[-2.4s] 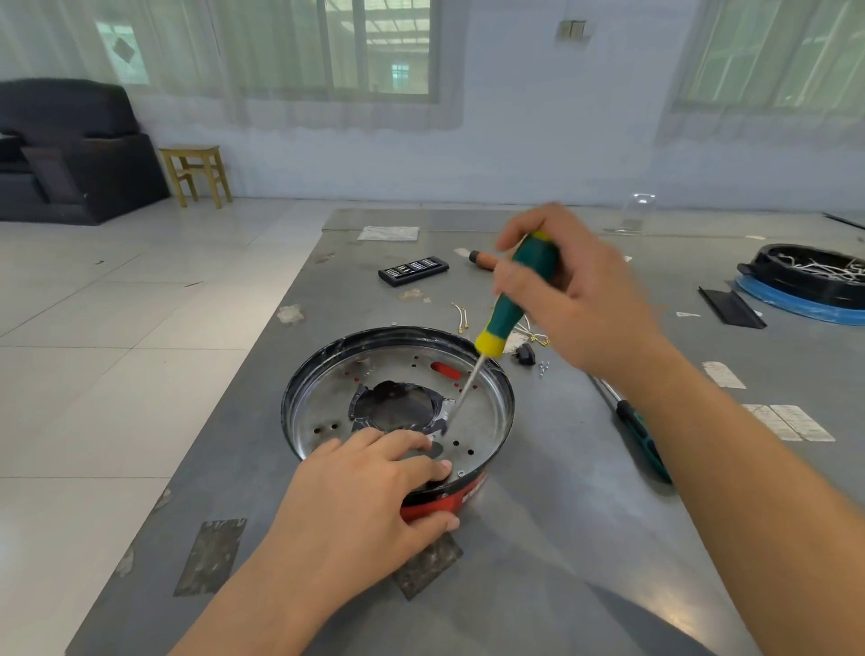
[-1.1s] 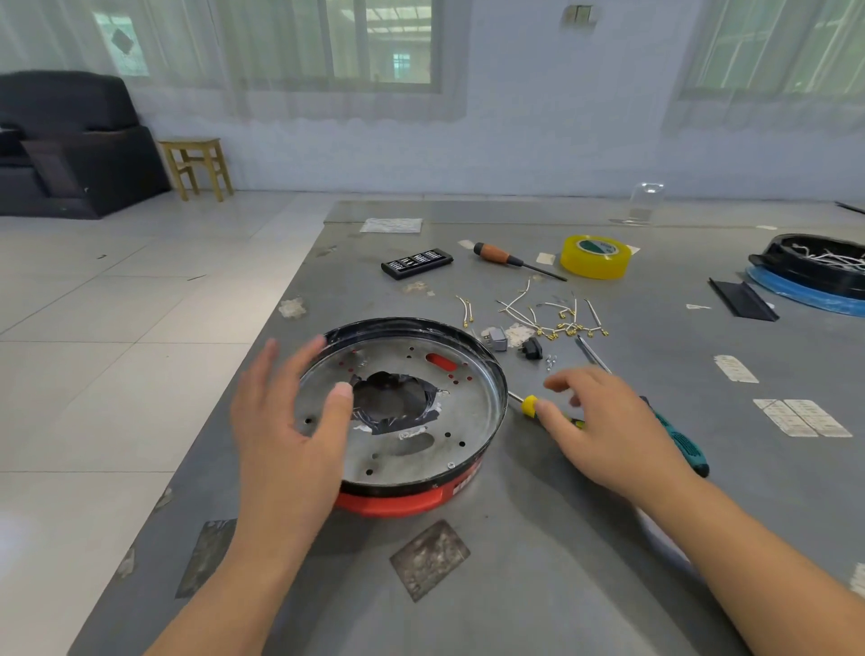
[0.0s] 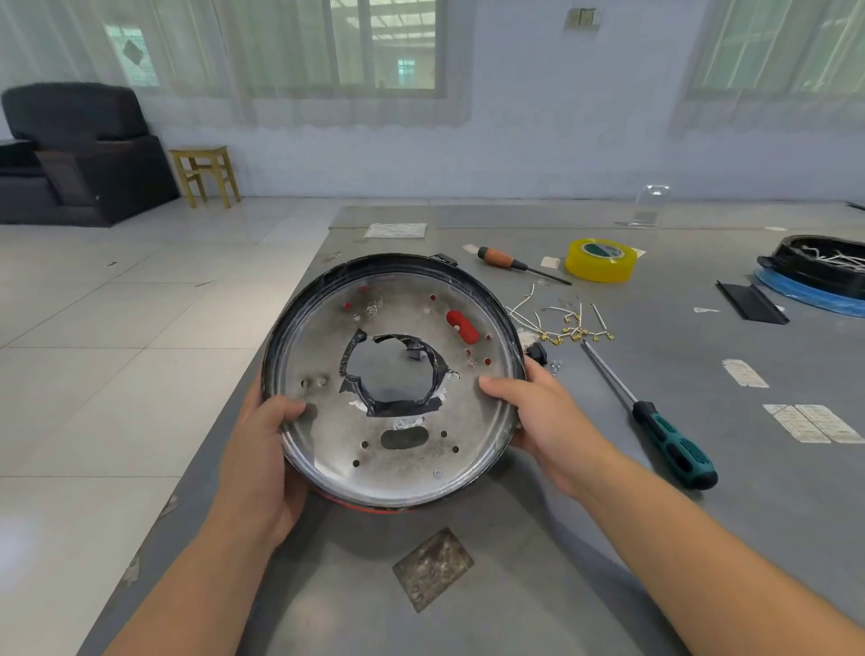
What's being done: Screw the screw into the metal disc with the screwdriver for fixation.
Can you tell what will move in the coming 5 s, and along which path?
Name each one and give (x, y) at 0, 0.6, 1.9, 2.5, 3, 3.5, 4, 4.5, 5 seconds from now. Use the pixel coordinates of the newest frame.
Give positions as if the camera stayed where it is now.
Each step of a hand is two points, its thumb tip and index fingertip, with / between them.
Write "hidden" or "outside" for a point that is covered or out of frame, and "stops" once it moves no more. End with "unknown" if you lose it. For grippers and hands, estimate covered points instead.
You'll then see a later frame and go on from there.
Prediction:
round metal disc with black rim and red housing: (393, 381) (425, 315) (381, 315) (376, 309) stops
left hand: (306, 411)/(312, 370) (425, 468)/(382, 372) (361, 396)/(349, 362) (348, 377)/(334, 351) (349, 388)/(337, 354) (348, 390)/(335, 359) (348, 388)/(336, 358) (367, 373)/(353, 358) (373, 386)/(337, 352)
right hand: (478, 380)/(476, 358) (463, 383)/(459, 360) (410, 386)/(395, 389) (429, 394)/(417, 417) (429, 392)/(414, 412) (430, 384)/(418, 412) (429, 379)/(416, 413) (434, 391)/(418, 416) (431, 389)/(421, 424)

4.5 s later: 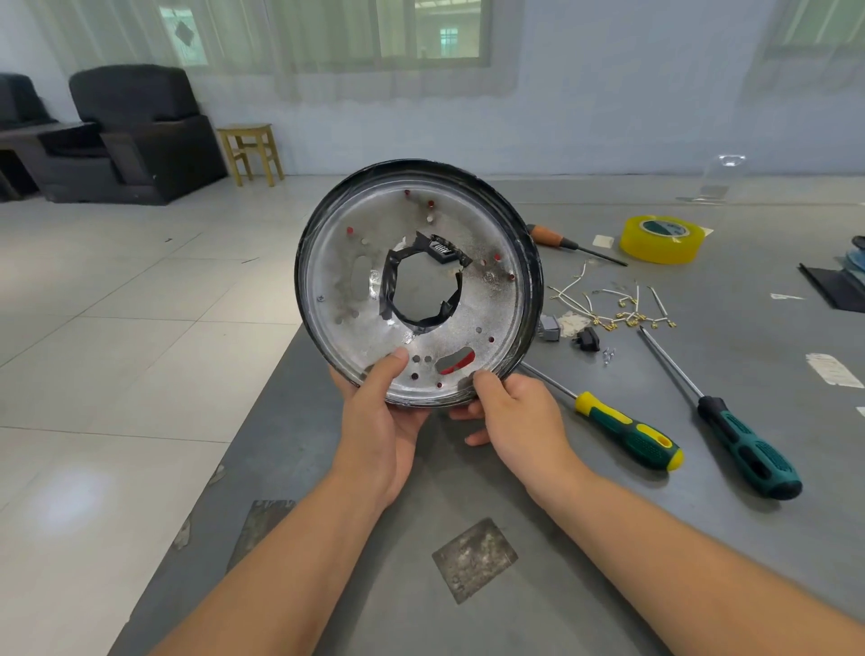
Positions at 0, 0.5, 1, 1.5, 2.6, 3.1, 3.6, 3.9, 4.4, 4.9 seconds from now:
round metal disc with black rim and red housing: (419, 284) (422, 282) (417, 286) (412, 288) (408, 292) (414, 293) (441, 297) (452, 300) stops
small silver screw: hidden hidden hidden hidden (599, 358) (521, 305) (444, 395) hidden hidden hidden
left hand: (410, 355)/(394, 338) (415, 368)/(378, 331) (402, 369)/(385, 345) (395, 365)/(377, 346) (391, 364)/(364, 344) (395, 363)/(366, 344) (410, 367)/(376, 336) (418, 367)/(379, 333) stops
right hand: (478, 376)/(460, 400) (474, 373)/(463, 409) (475, 367)/(459, 406) (468, 364)/(452, 404) (596, 356)/(609, 360) (527, 317)/(521, 307) (455, 396)/(447, 395) (452, 401)/(447, 402) stops

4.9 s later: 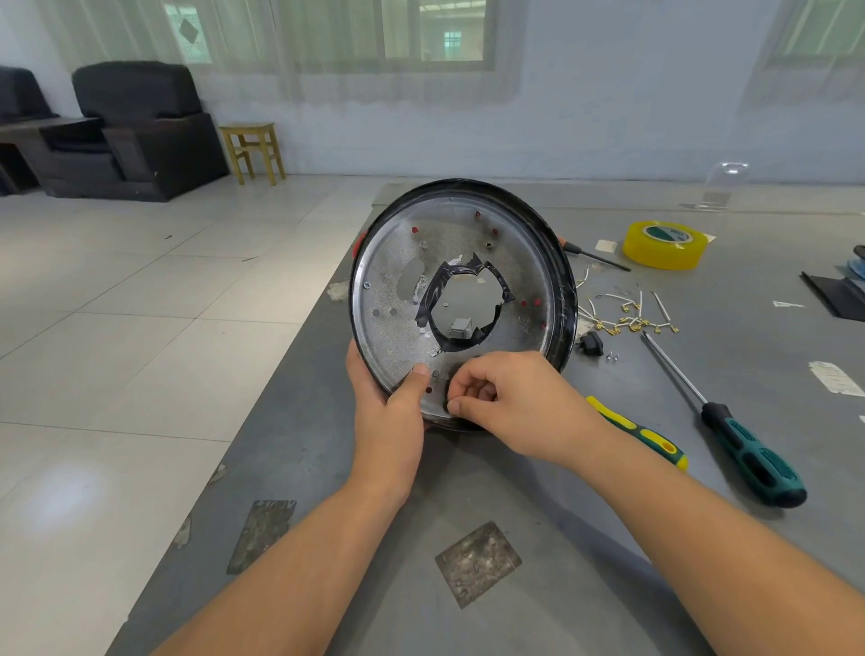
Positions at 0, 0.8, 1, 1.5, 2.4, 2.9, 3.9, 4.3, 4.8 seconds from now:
round metal disc with black rim and red housing: (462, 304) (463, 305) (465, 306) (466, 307) (457, 304) (414, 296) (375, 288) (380, 288) (389, 289)
green and yellow screwdriver: (619, 422) (619, 422) (619, 422) (619, 422) (619, 422) (592, 409) (506, 444) stops
small silver screw: hidden hidden hidden (449, 406) (446, 402) (414, 393) (401, 381) (395, 385) (393, 386)
left hand: (425, 369)/(381, 332) (426, 368)/(381, 327) (427, 370)/(383, 325) (423, 369)/(377, 324) (421, 361)/(370, 323) (383, 359)/(334, 324) (353, 356)/(305, 328) (359, 354)/(304, 321) (363, 351)/(300, 312)
right hand: (452, 405)/(456, 407) (455, 406)/(454, 405) (457, 407)/(458, 406) (455, 406)/(457, 406) (455, 403)/(450, 394) (549, 416)/(569, 390) (492, 439)/(468, 417) stops

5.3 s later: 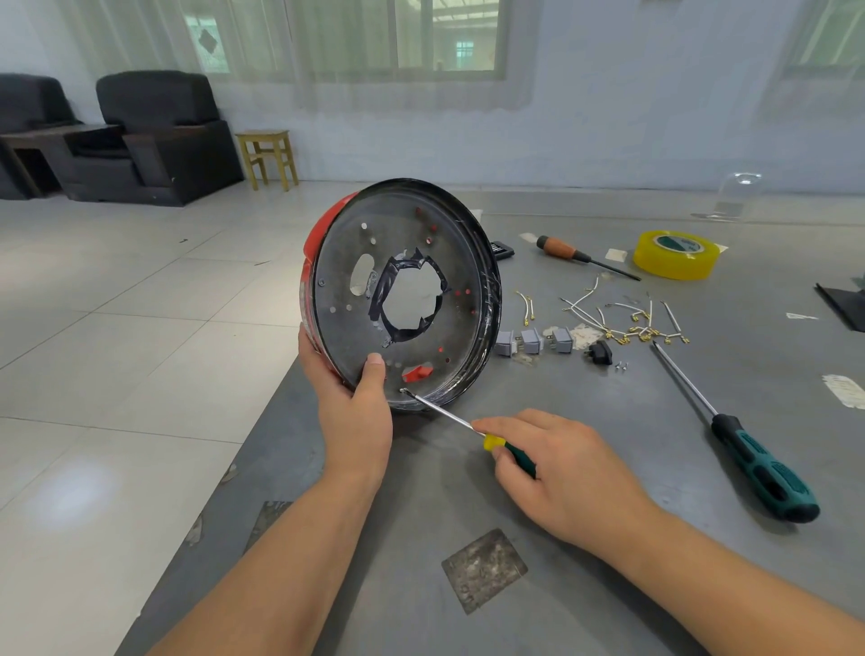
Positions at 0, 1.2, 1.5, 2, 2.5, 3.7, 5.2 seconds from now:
round metal disc with black rim and red housing: (401, 295) (411, 298) (409, 297) (414, 299) (412, 300) (416, 300) (426, 301)
green and yellow screwdriver: (518, 456) (500, 447) (504, 450) (507, 469) (510, 464) (525, 449) (531, 455)
left hand: (374, 358)/(315, 315) (381, 357)/(318, 311) (380, 358)/(318, 310) (382, 360)/(320, 309) (383, 361)/(319, 313) (387, 364)/(325, 316) (391, 363)/(328, 315)
right hand: (501, 448)/(472, 425) (491, 450)/(472, 421) (492, 451)/(479, 402) (479, 449)/(487, 447) (490, 434)/(501, 456) (491, 462)/(514, 440) (491, 425)/(499, 464)

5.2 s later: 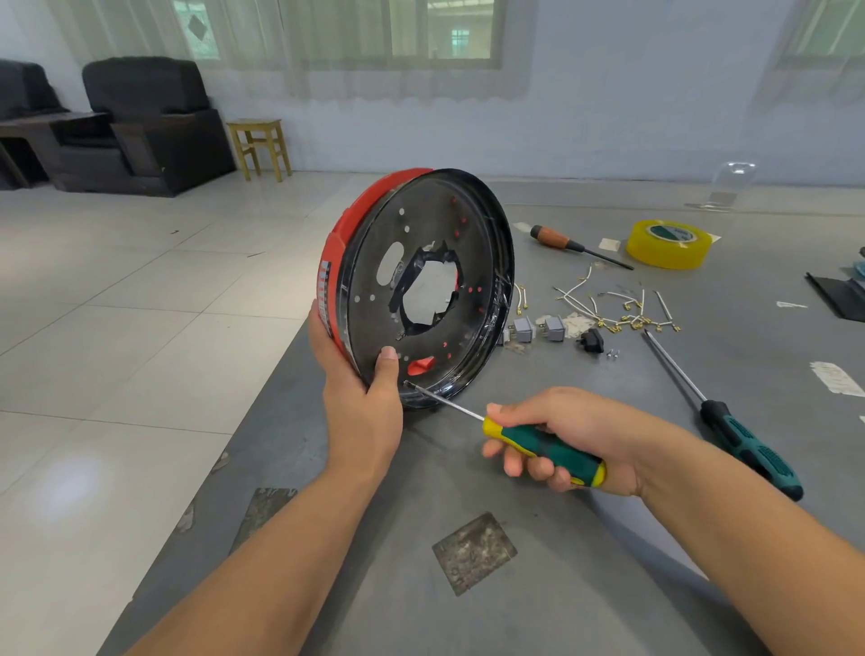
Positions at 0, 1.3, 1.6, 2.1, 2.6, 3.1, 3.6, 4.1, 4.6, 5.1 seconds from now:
round metal disc with black rim and red housing: (418, 288) (404, 287) (406, 285) (385, 282) (373, 282) (386, 284) (387, 285) (378, 283) (379, 281) (345, 269)
green and yellow screwdriver: (520, 438) (515, 414) (519, 428) (510, 384) (501, 388) (504, 380) (498, 377) (495, 375) (496, 382) (535, 389)
small silver screw: (409, 383) (402, 381) (403, 380) (391, 377) (387, 377) (391, 380) (391, 380) (389, 379) (386, 377) (368, 367)
left hand: (383, 351)/(319, 302) (374, 349)/(307, 307) (378, 349)/(308, 303) (362, 347)/(291, 306) (357, 349)/(282, 313) (364, 349)/(292, 310) (367, 352)/(292, 311) (366, 354)/(290, 312) (361, 348)/(287, 312) (339, 345)/(275, 319)
right hand: (482, 411)/(490, 450) (498, 412)/(509, 411) (510, 415)/(500, 421) (534, 380)/(538, 364) (540, 393)/(536, 370) (538, 348)/(544, 371) (539, 344)/(545, 378) (532, 351)/(544, 374) (516, 361)/(521, 374) (554, 385)/(553, 381)

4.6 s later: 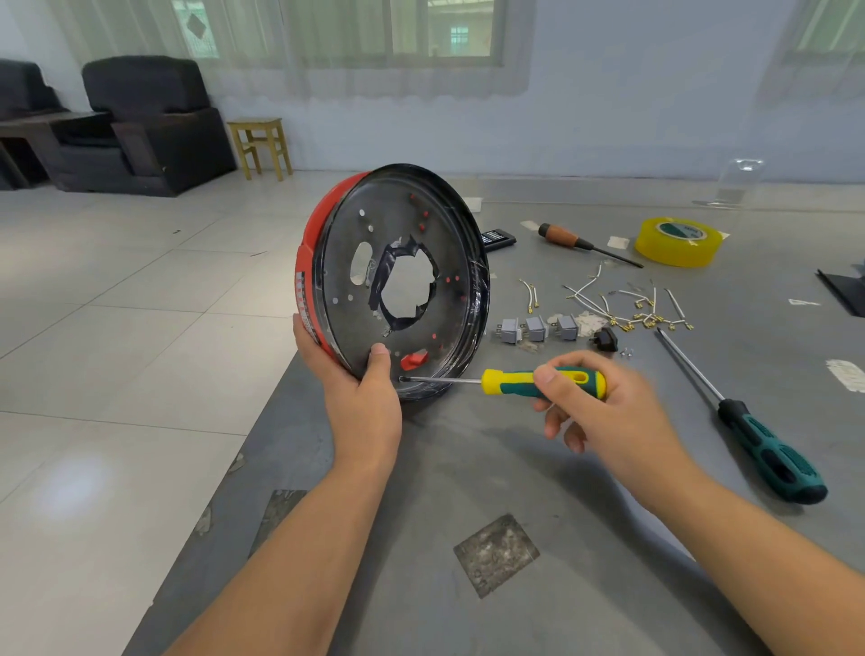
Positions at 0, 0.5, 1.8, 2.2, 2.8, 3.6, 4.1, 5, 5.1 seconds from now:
round metal disc with black rim and red housing: (393, 281) (359, 269) (478, 304) (486, 269) (481, 290) (484, 288) (487, 287) (442, 284) (439, 285)
green and yellow screwdriver: (519, 383) (553, 389) (604, 414) stops
small silver screw: (401, 377) (383, 367) (422, 391) (413, 355) (382, 283) (384, 283) (386, 282) (345, 298) (341, 298)
left hand: (376, 349)/(301, 312) (354, 345)/(289, 320) (367, 311)/(393, 314) (479, 350)/(455, 329) (463, 393)/(454, 349) (463, 394)/(456, 351) (461, 395)/(457, 352) (435, 373)/(401, 345) (432, 373)/(397, 345)
right hand: (537, 362)/(541, 375) (571, 385)/(570, 381) (571, 339)/(560, 342) (548, 357)/(542, 323) (507, 382)/(488, 386) (512, 379)/(485, 386) (509, 376)/(482, 386) (538, 333)/(526, 393) (575, 324)/(574, 363)

